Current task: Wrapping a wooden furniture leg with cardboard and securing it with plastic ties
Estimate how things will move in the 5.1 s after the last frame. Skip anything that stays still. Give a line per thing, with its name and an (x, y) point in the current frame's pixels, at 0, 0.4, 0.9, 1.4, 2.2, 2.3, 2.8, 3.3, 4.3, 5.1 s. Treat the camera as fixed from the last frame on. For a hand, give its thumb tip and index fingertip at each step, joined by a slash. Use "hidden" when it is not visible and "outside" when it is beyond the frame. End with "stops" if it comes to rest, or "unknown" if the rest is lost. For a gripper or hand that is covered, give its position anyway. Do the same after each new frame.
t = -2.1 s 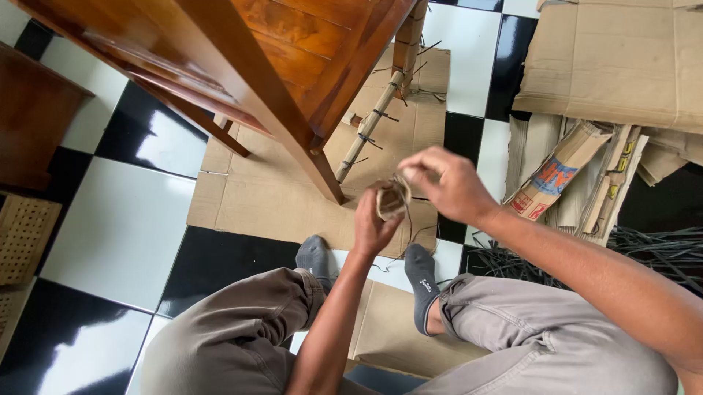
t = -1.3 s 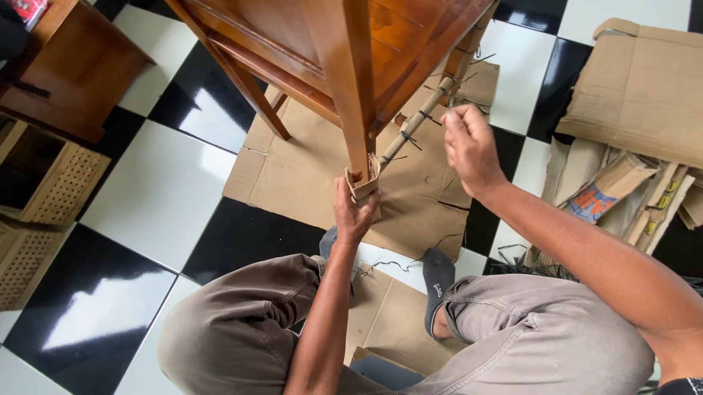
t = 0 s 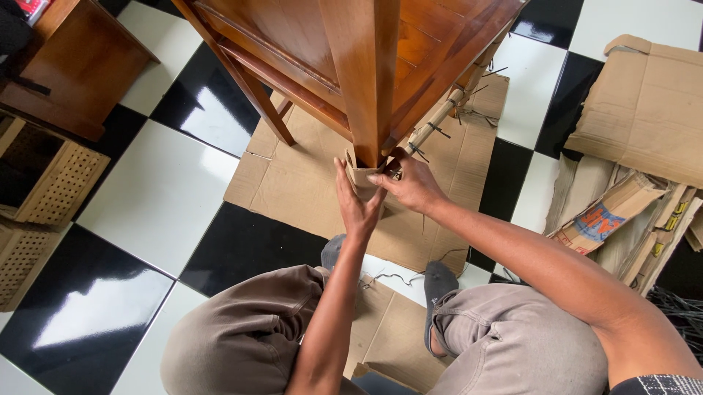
black plastic tie: hidden hidden hidden hidden hidden hidden (407, 145) (386, 152) (344, 164) (363, 184)
left hand: (387, 187)/(336, 159) (375, 189)/(342, 159) (376, 186)/(340, 140) (388, 178)/(370, 145) (389, 175)/(372, 156) (390, 176)/(375, 159) (393, 178)/(373, 158) (389, 184)/(372, 157) (345, 166)/(342, 163) (359, 182)/(362, 181)
right hand: (367, 179)/(383, 159) (365, 176)/(380, 155) (366, 172)/(382, 153) (371, 177)/(383, 158) (371, 175)/(383, 172) (371, 175)/(383, 172) (417, 148)/(409, 141) (375, 193)/(379, 161) (353, 178)/(369, 176) (371, 175)/(388, 161)

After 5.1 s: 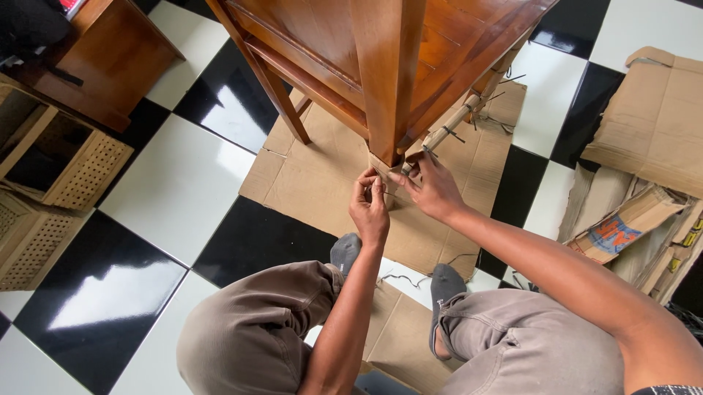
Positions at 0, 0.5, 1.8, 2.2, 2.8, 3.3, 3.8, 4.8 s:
black plastic tie: (381, 182) (396, 189) (398, 199) (392, 187) (386, 182) (389, 185) (397, 199) hidden
left hand: (377, 180)/(380, 179) (385, 176)/(382, 176) (403, 188)/(395, 183) (400, 191)/(396, 187) (388, 190)/(382, 183) (384, 179)/(376, 174) (379, 192)/(382, 178) (398, 173)/(372, 145)
right hand: (390, 173)/(407, 161) (407, 190)/(407, 191) (409, 182)/(410, 180) (391, 185)/(391, 182) (394, 182)/(394, 181) (396, 189)/(397, 189) (411, 209)/(406, 197) (426, 169)/(423, 168)

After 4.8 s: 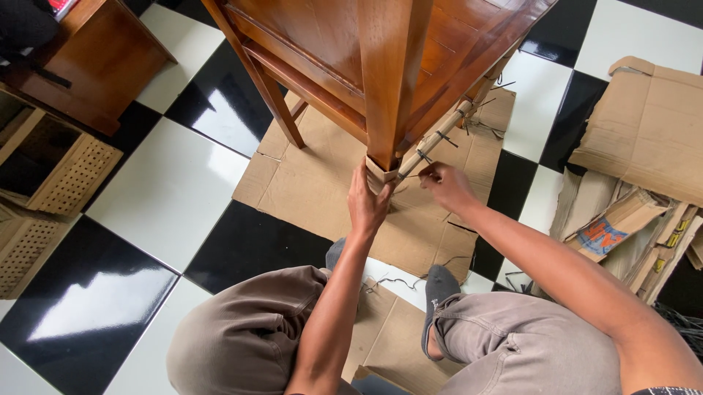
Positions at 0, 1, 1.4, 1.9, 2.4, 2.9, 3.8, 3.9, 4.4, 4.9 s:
black plastic tie: (415, 177) (405, 207) (400, 220) (364, 168) (361, 177) (375, 186) (381, 190) (382, 191) (383, 193) (374, 184)
left hand: (393, 184)/(368, 156) (363, 148)/(376, 148) (361, 143)/(364, 142) (351, 168)/(352, 168) (377, 183)/(376, 185) (382, 188)/(379, 190) (385, 196)/(383, 192) (385, 198)/(383, 195) (384, 203)/(383, 198) (377, 190)/(377, 193)
right hand: (421, 179)/(418, 178) (371, 174)/(386, 166) (374, 175)/(387, 170) (370, 177)/(397, 163) (386, 180)/(401, 176) (390, 199)/(396, 204) (383, 184)/(385, 187) (380, 187)/(380, 191) (387, 190)/(386, 193) (384, 191)/(381, 189)

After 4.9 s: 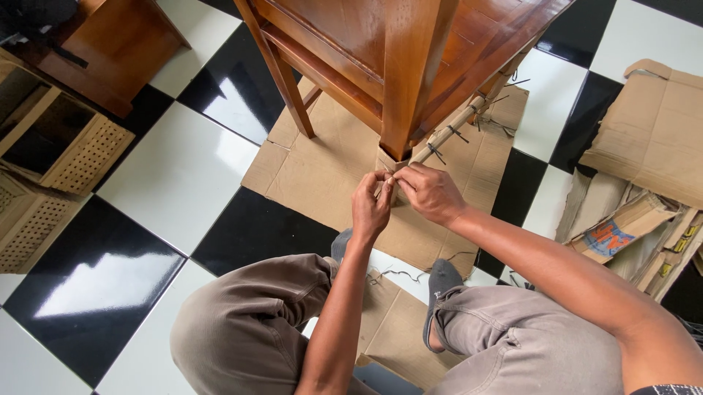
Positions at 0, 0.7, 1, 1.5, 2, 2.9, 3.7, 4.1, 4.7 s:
black plastic tie: (390, 173) (396, 168) (397, 169) (396, 167) (390, 169) (394, 169) (404, 168) (397, 171) (398, 167)
left hand: (392, 180)/(392, 182) (391, 172)/(391, 171) (390, 175)/(391, 172) (389, 175)/(388, 174) (389, 176)/(388, 174) (379, 170)/(377, 171) (393, 176)/(396, 180) (394, 181)/(396, 185) (396, 176)/(396, 171)
right hand: (399, 181)/(396, 179) (399, 177)/(400, 177) (402, 177)/(400, 176) (398, 175)/(398, 175) (400, 176)/(396, 176) (415, 171)/(416, 171) (418, 179)/(416, 177) (403, 175)/(399, 170) (403, 173)/(401, 172)

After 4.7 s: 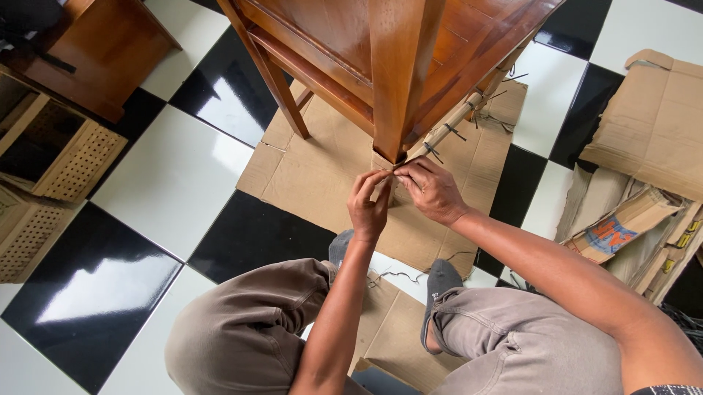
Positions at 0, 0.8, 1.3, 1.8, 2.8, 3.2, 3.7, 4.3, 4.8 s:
left hand: (391, 180)/(391, 174) (389, 176)/(391, 174) (391, 177)/(391, 176) (390, 177)/(392, 176) (392, 178)/(392, 174) (387, 175)/(387, 173) (384, 173)/(384, 170) stops
right hand: (398, 176)/(396, 175) (400, 176)/(399, 174) (402, 174)/(405, 175) (402, 172)/(398, 171) (398, 177)/(397, 175) (401, 179)/(401, 173) (407, 174)/(410, 173) (413, 177)/(414, 175) (413, 178)/(414, 174)

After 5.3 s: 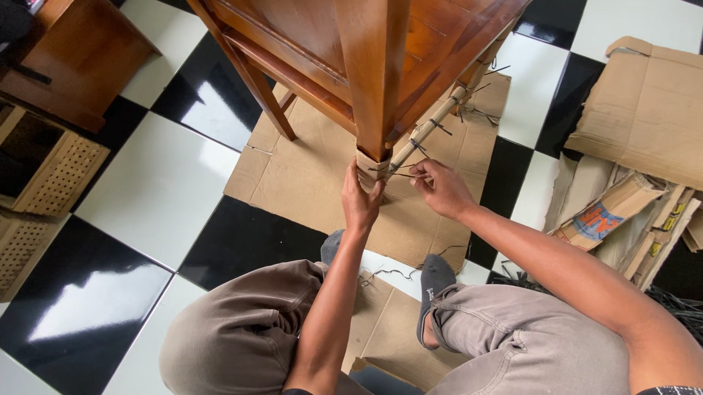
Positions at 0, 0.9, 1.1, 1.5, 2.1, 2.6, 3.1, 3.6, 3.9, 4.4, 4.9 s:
bunch of black plastic ties: hidden hidden hidden hidden (571, 323) (567, 306) (542, 274) (508, 212) (468, 233) (470, 227) (470, 227)
black plastic tie: hidden hidden hidden hidden hidden hidden hidden hidden hidden (490, 235) (456, 254)
left hand: (383, 182)/(359, 156) (393, 206)/(364, 196) (426, 233)/(419, 220) (454, 261)/(456, 252) (466, 268)/(469, 261) (466, 266)/(469, 259) (464, 263)/(467, 255) (451, 249)/(451, 242) (434, 249)/(434, 243) (442, 251)/(443, 248) (454, 248)/(453, 246)
right hand: (417, 182)/(414, 175) (497, 209)/(497, 204) (530, 234)/(529, 230) (512, 318)/(510, 312) (556, 318)/(577, 321) (546, 311)/(556, 311) (540, 285)/(533, 289) (506, 224)/(510, 229) (488, 255)/(487, 247) (491, 242)/(489, 247) (461, 260)/(465, 271)

